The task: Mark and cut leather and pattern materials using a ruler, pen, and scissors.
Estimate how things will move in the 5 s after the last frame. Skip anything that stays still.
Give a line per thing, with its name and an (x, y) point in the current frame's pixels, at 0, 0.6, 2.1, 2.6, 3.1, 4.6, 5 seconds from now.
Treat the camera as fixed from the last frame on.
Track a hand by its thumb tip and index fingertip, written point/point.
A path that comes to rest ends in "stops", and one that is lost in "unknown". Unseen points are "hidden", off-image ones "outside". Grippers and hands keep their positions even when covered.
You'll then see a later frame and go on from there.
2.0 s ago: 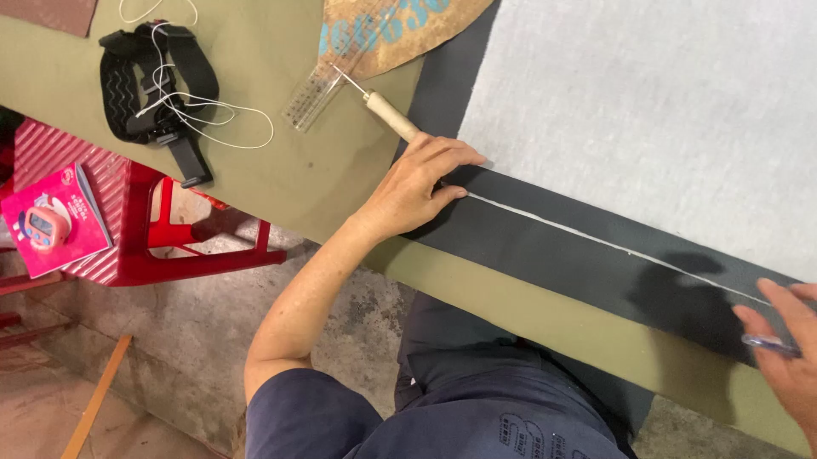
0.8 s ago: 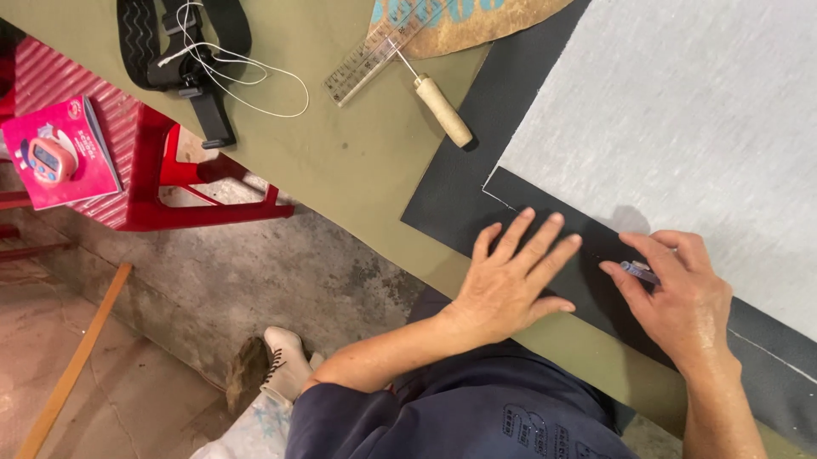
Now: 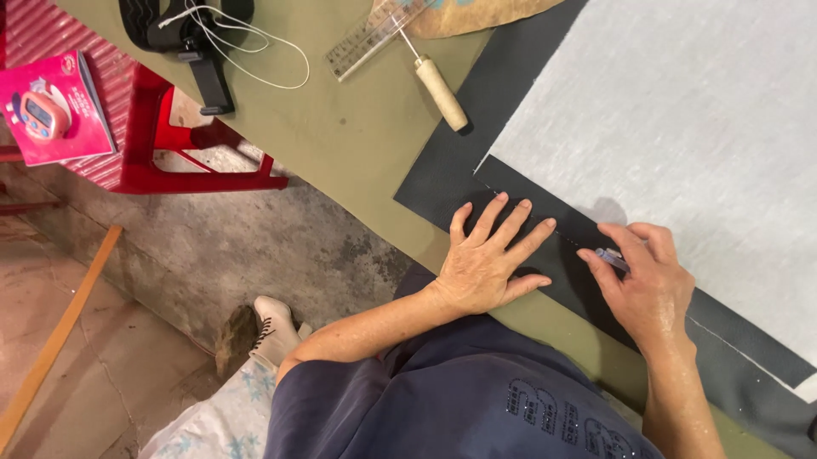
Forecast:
blue and clear pen: (613, 259) (612, 259) (581, 176) (551, 180) (551, 180) (561, 191) (563, 193)
left hand: (553, 280)/(551, 223) (560, 284)/(566, 232) (552, 260)/(536, 191) (546, 252)/(527, 195) stops
right hand: (584, 250)/(602, 229) (589, 254)/(609, 232) (541, 153)/(552, 154) (517, 157)/(525, 160) (516, 156)/(522, 162) (526, 165)/(531, 172) (528, 166)/(533, 173)

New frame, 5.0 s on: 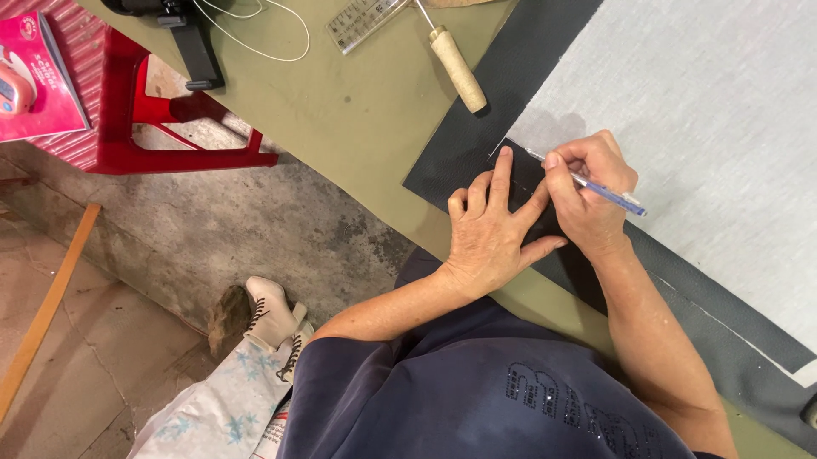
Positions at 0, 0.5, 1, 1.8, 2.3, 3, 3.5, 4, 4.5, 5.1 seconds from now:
blue and clear pen: (586, 182) (656, 207) (666, 255) (671, 276) (622, 209) (597, 195) (606, 203) (610, 210) (612, 211) (636, 221)
left hand: (563, 242)/(552, 181) (571, 253)/(552, 183) (575, 285)/(571, 219) (585, 286)/(583, 224) (577, 291)/(584, 224) stops
right hand: (550, 152)/(554, 160) (627, 173)/(627, 181) (634, 227)/(635, 221) (626, 255)/(648, 244) (586, 184)/(589, 170) (562, 168)/(565, 168) (574, 176)/(577, 178) (577, 179)/(581, 182) (579, 179)/(582, 181) (602, 187)/(604, 190)

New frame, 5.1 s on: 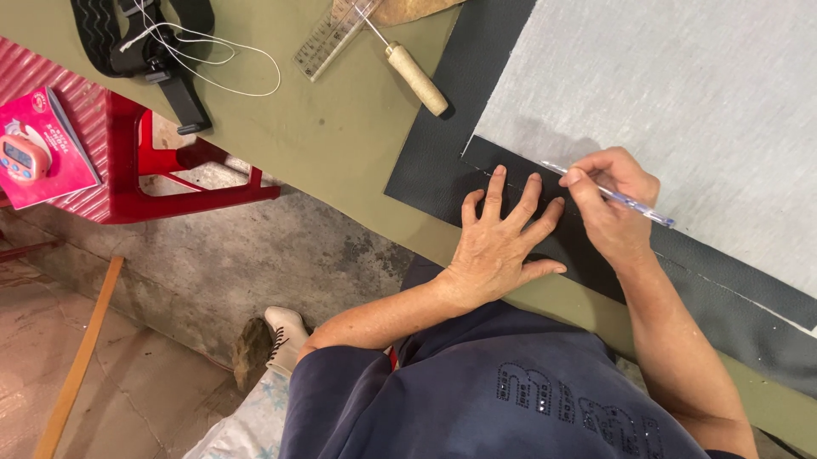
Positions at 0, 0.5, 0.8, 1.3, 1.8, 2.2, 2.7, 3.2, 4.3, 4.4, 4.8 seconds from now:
blue and clear pen: (608, 194) (597, 194) (596, 199) (602, 199) (677, 230) (650, 220) (618, 205) (618, 205) (706, 277) (709, 278) (750, 297)
left hand: (565, 268)/(559, 205) (566, 269)/(563, 201) (566, 269)/(565, 200) (567, 269)/(564, 201) (583, 275)/(564, 200) (591, 288)/(586, 213) stops
right hand: (570, 166)/(573, 170) (561, 168)/(564, 171) (559, 172)/(563, 172) (566, 173)/(568, 176) (643, 199)/(645, 204) (608, 190)/(614, 193) (581, 178)/(586, 180) (582, 178)/(586, 182) (659, 257)/(682, 248) (663, 258)/(687, 249) (694, 277)/(722, 269)

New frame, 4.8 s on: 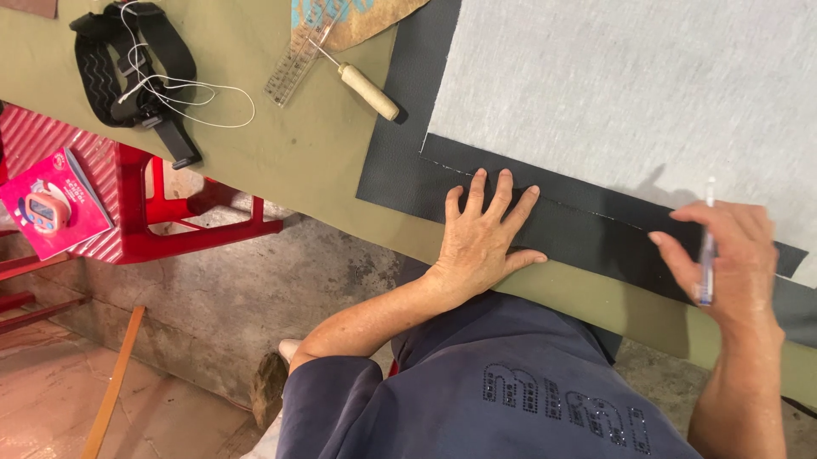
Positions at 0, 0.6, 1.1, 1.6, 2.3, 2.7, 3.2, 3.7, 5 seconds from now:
blue and clear pen: (707, 244) (696, 234) (587, 181) (581, 176) (587, 177) (681, 256) hidden hidden (685, 211)
left hand: (547, 259)/(533, 188) (565, 264)/(548, 187) (560, 264)/(551, 192) (559, 263)/(550, 191) (563, 262)/(552, 192) (564, 265)/(551, 189) (566, 263)/(554, 191) (568, 263)/(559, 188) (581, 268)/(567, 191)
right hand: (654, 234)/(677, 220) (668, 212)/(657, 186) (552, 162)/(560, 162) (541, 159)/(551, 161) (550, 162)/(559, 164) (646, 232)/(615, 241) unknown

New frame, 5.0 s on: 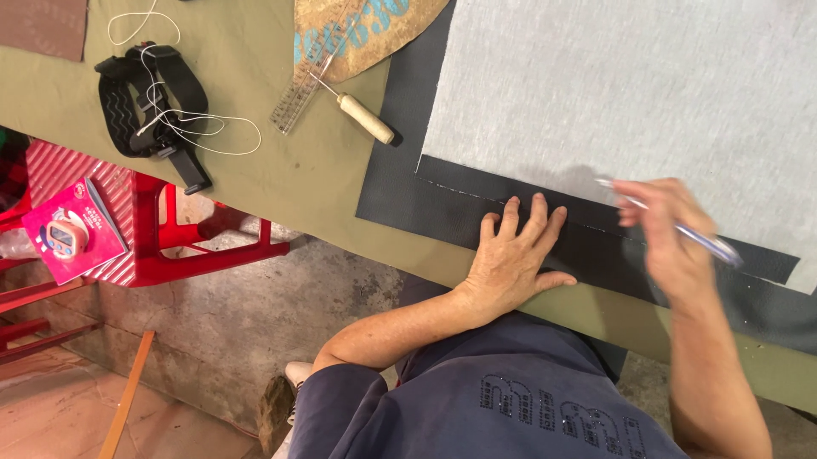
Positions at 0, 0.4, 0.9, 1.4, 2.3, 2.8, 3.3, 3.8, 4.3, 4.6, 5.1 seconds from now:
blue and clear pen: (670, 223) (600, 192) (597, 197) (611, 204) (692, 249) (739, 263) (751, 263) (644, 206) (634, 204) (645, 211) (637, 214)
left hand: (578, 282)/(559, 208) (573, 285)/(561, 212) (573, 284)/(562, 212) (577, 285)/(561, 208) (578, 287)/(567, 213) (588, 287)/(566, 213) (600, 296)/(589, 218) (598, 297)/(592, 224) stops
right hand: (649, 202)/(618, 189) (564, 179)/(564, 179) (559, 182)/(561, 180) (576, 191)/(579, 195) (645, 252)/(661, 223) (694, 261)/(707, 238) (725, 246)/(710, 219) (605, 189)/(607, 188) (595, 191)/(600, 189) (605, 194)/(610, 195) (600, 196)/(603, 197)

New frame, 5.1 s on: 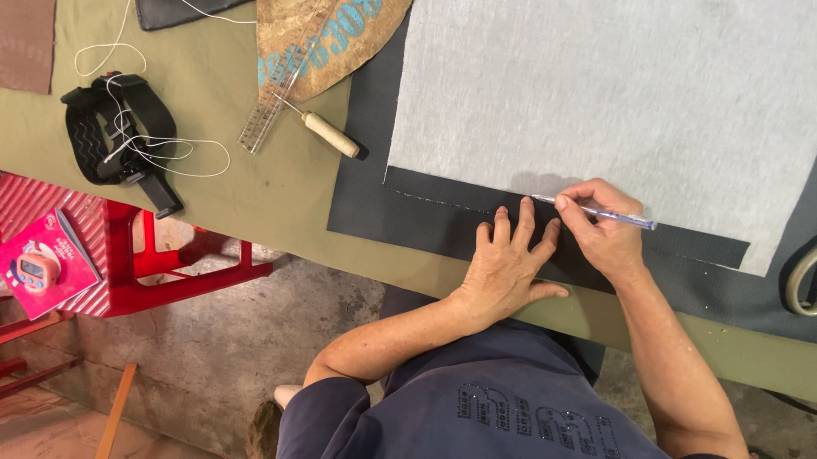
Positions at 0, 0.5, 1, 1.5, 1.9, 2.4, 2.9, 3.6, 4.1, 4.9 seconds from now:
blue and clear pen: (594, 210) (594, 211) (596, 214) (664, 241) (730, 265) (741, 268) (620, 218) (623, 220) stops
left hand: (565, 295)/(556, 224) (565, 295)/(557, 225) (565, 296)/(556, 225) (571, 292)/(554, 221) (593, 299)/(571, 224) (595, 298)/(579, 227) (589, 299)/(579, 230) stops
right hand: (559, 196)/(562, 197) (558, 195)/(562, 196) (562, 199)/(566, 199) (621, 236)/(628, 218) (688, 260)/(699, 243) (696, 262)/(707, 240) (582, 201)/(584, 199) (585, 202)/(588, 202) stops

